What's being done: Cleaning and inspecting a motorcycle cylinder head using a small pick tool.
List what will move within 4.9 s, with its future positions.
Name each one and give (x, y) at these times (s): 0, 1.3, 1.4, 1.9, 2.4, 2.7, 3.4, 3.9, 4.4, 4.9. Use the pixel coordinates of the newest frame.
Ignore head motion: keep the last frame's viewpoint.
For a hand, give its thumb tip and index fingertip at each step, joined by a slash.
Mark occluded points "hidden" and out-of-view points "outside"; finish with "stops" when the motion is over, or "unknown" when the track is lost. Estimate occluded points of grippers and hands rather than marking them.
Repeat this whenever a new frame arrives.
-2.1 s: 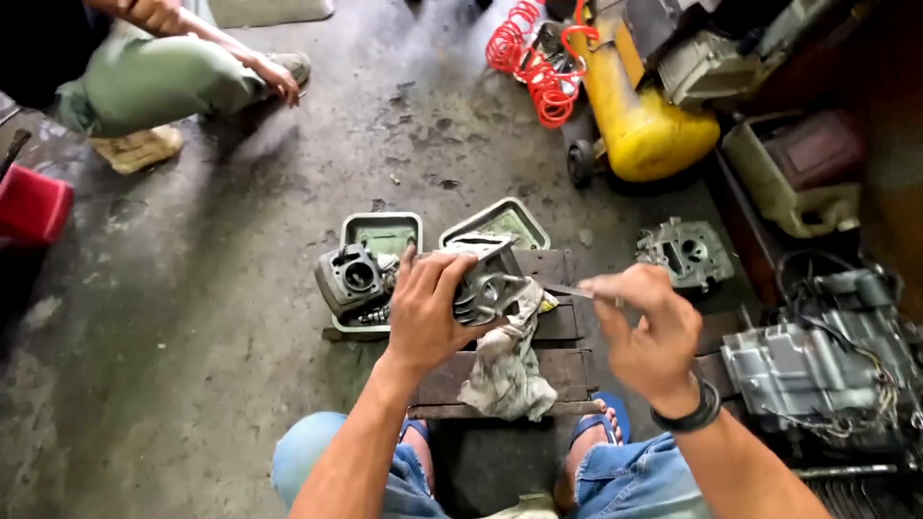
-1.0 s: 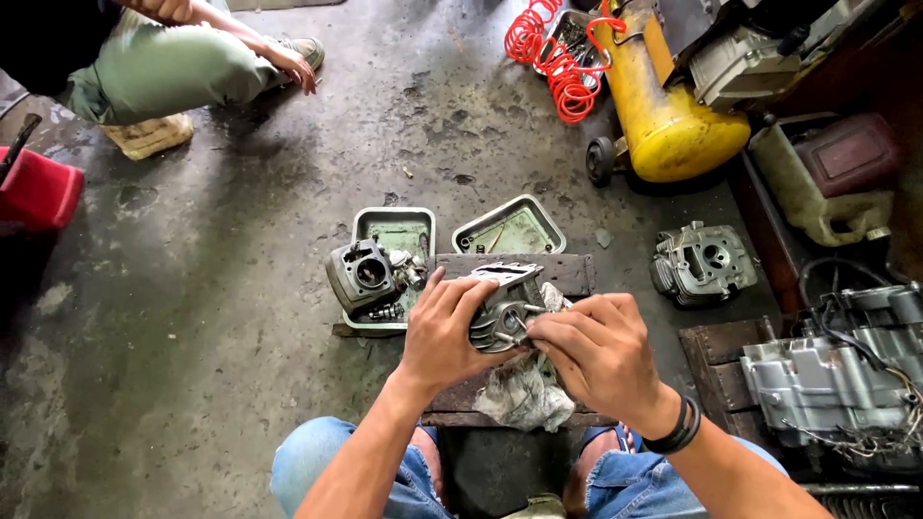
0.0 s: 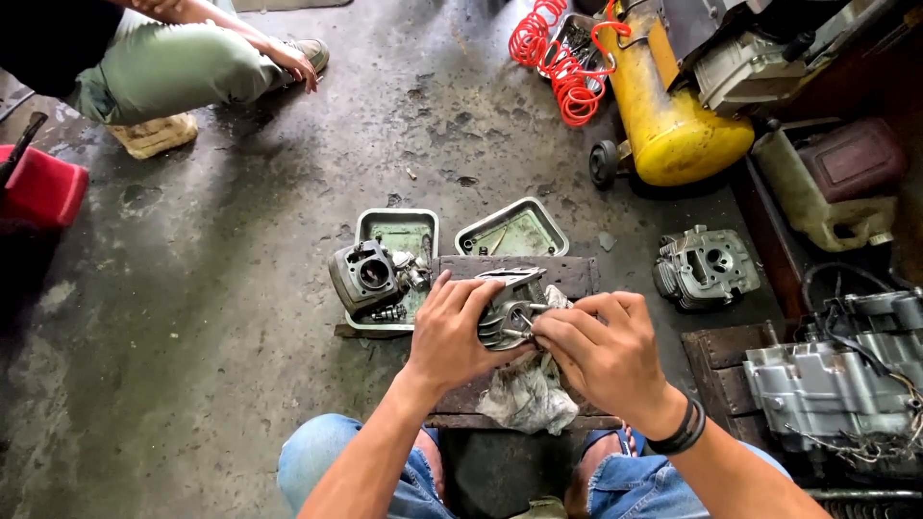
thin metal pick tool: (531, 326) (533, 314) (535, 315) (534, 310) (519, 303) hidden hidden hidden hidden (526, 307)
left hand: (530, 349)/(505, 281) (538, 346)/(503, 285) (539, 347)/(506, 286) (536, 343)/(503, 282) (528, 333)/(492, 276) (519, 333)/(491, 274) (521, 334)/(494, 274) (522, 329)/(494, 272) (522, 332)/(494, 272) (512, 337)/(489, 275)
right hand: (539, 332)/(535, 326) (541, 323)/(542, 316) (541, 323)/(544, 317) (542, 317)/(545, 311) (522, 308)/(526, 303) (523, 303)/(524, 305) (525, 301)/(524, 300) (524, 300)/(525, 302) (530, 296)/(533, 298) (534, 307)/(533, 306)

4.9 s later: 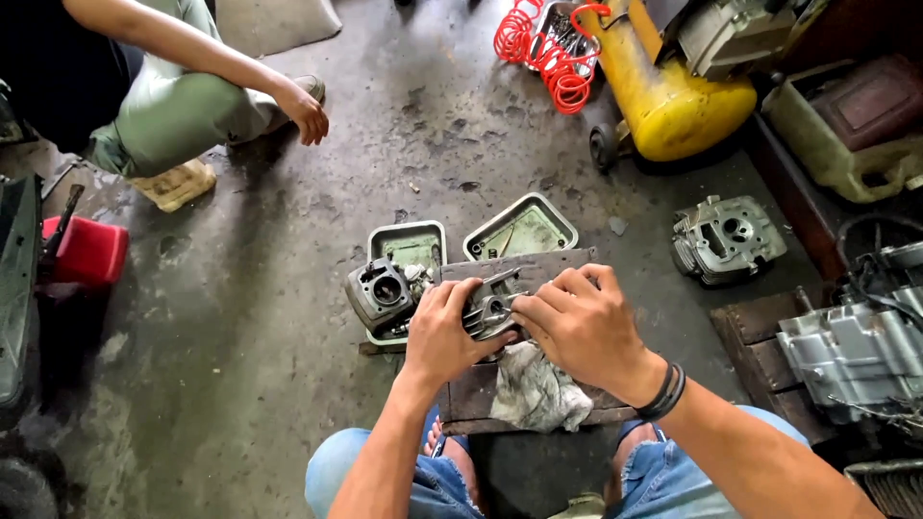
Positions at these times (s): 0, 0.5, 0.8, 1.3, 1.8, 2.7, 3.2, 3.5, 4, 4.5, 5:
silver finned motorcycle cylinder head: (489, 306) (484, 303) (481, 309) (489, 321) (492, 319) (475, 302) (480, 305) (481, 307) (486, 293) (455, 302) (471, 302)
thin metal pick tool: (512, 310) (503, 313) (498, 314) (504, 335) (507, 331) (508, 314) (492, 318) (595, 262) (580, 307) (571, 294) (584, 261)
left hand: (512, 341)/(480, 282) (506, 333)/(475, 278) (504, 341)/(472, 285) (513, 356)/(481, 301) (511, 353)/(481, 299) (498, 333)/(457, 282) (498, 336)/(461, 286) (494, 338)/(460, 290) (516, 335)/(459, 286) (482, 350)/(421, 294) (504, 342)/(442, 287)
right hand: (519, 309)/(519, 309) (507, 303)/(511, 303) (501, 313)/(506, 312) (514, 333)/(518, 336) (515, 333)/(515, 334) (519, 319)/(515, 318) (496, 318)/(500, 322) (601, 254)/(598, 260) (584, 313)/(586, 310) (570, 295)/(574, 296) (579, 270)/(576, 259)

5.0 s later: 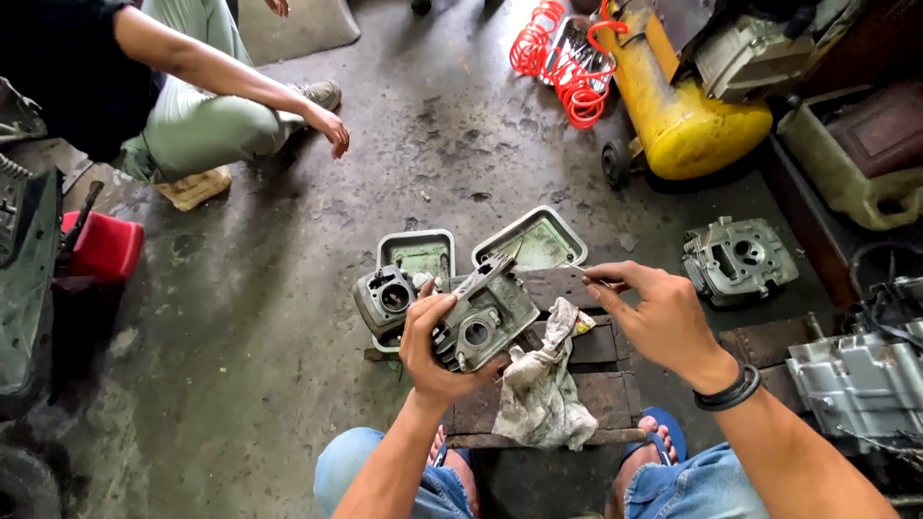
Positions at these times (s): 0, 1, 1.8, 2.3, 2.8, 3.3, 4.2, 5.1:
silver finned motorcycle cylinder head: (480, 316) (512, 312) (538, 295) (513, 294) (479, 284) (460, 296) (493, 327) (494, 342)
thin metal pick tool: (594, 278) hidden (599, 223) (560, 231) (597, 217) (589, 259) (631, 331) (607, 353)
left hand: (512, 357)/(452, 300) (529, 356)/(537, 365) (497, 315)/(486, 277) (466, 282)/(483, 271) (425, 274)/(442, 276) (407, 291)/(431, 282) (445, 321)/(439, 316) (441, 346)/(447, 333)
right hand: (589, 287)/(586, 275) (566, 276)/(542, 244) (589, 288)/(600, 227) (549, 289)/(562, 230) (594, 252)/(602, 212) (610, 285)/(595, 268) (647, 341)/(637, 324) (638, 352)/(627, 342)

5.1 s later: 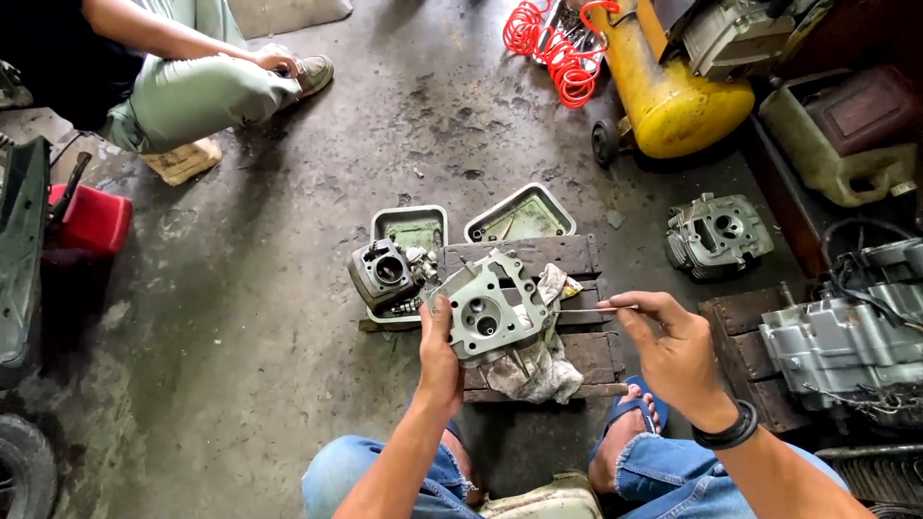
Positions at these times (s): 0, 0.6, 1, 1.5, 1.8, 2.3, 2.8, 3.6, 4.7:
silver finned motorcycle cylinder head: (487, 306) (477, 305) (471, 308) (481, 319) (490, 324) (479, 318) (466, 306) (466, 313) (519, 320)
thin metal pick tool: (594, 310) (603, 305) (602, 312) (604, 312) (606, 311) (608, 315) (607, 315) (600, 312) (613, 296)
left hand: (437, 308)/(441, 298) (423, 296)/(468, 295) (417, 304)/(462, 300) (417, 310)/(470, 296) (435, 316)/(455, 293) (426, 315)/(445, 294) (412, 310)/(451, 304) (409, 310)/(452, 294) (474, 309)/(471, 301)

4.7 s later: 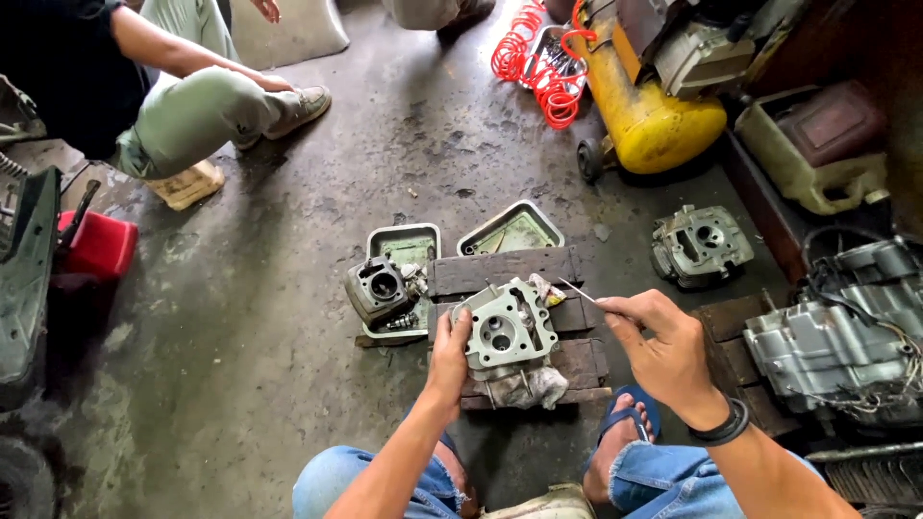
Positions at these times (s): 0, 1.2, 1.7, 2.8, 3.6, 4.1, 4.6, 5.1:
silver finned motorcycle cylinder head: (506, 327) (512, 318) (487, 319) stops
thin metal pick tool: (588, 298) (546, 333) (507, 335) (489, 330) stops
left hand: (462, 316)/(461, 310) (482, 296)/(483, 288) (449, 296)/(466, 292) stops
right hand: (607, 312)/(599, 303) (560, 337)/(556, 328) (518, 346)/(510, 339) (494, 339)/(495, 335) stops

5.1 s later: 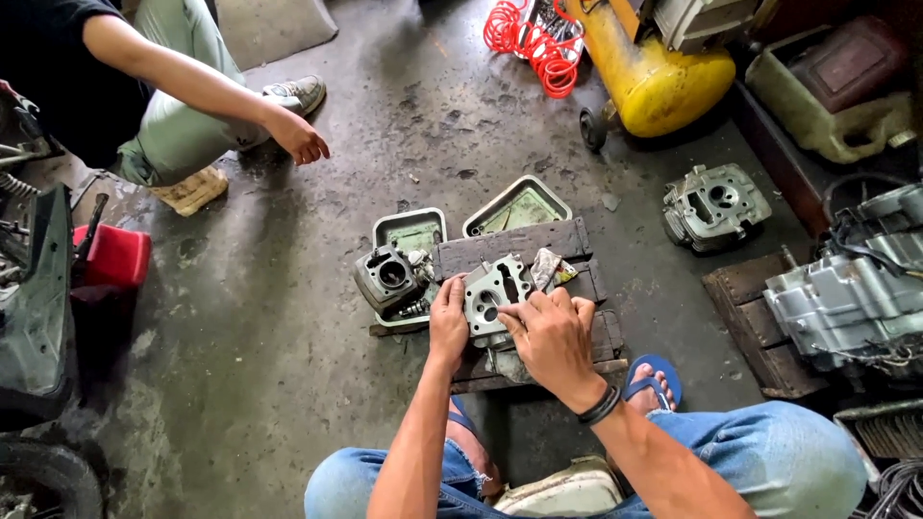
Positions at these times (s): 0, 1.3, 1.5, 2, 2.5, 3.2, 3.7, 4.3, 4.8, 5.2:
silver finned motorcycle cylinder head: (498, 297) (495, 296) (494, 297) (496, 297) (503, 294) (522, 293) (504, 307) (517, 300) (509, 300) (509, 300)
thin metal pick tool: (498, 310) (495, 312) (496, 309) (495, 314) (497, 314) (525, 309) (543, 299) (602, 260) (568, 303) (565, 322)
left hand: (459, 279)/(474, 274) (460, 279)/(473, 274) (461, 280)/(474, 274) (460, 280)/(474, 273) (464, 278)/(475, 272) (479, 275)/(482, 266) (511, 319)/(517, 306) (482, 294)/(484, 302) (515, 342)/(516, 336) (524, 346)/(523, 337)
right hand: (498, 316)/(505, 313) (499, 320)/(506, 320) (497, 318)/(508, 319) (498, 324)/(506, 325) (499, 319)/(510, 319) (527, 318)/(531, 316) (579, 278)/(570, 283) (627, 263)/(610, 259) (597, 291)/(584, 295) (592, 308)/(576, 314)

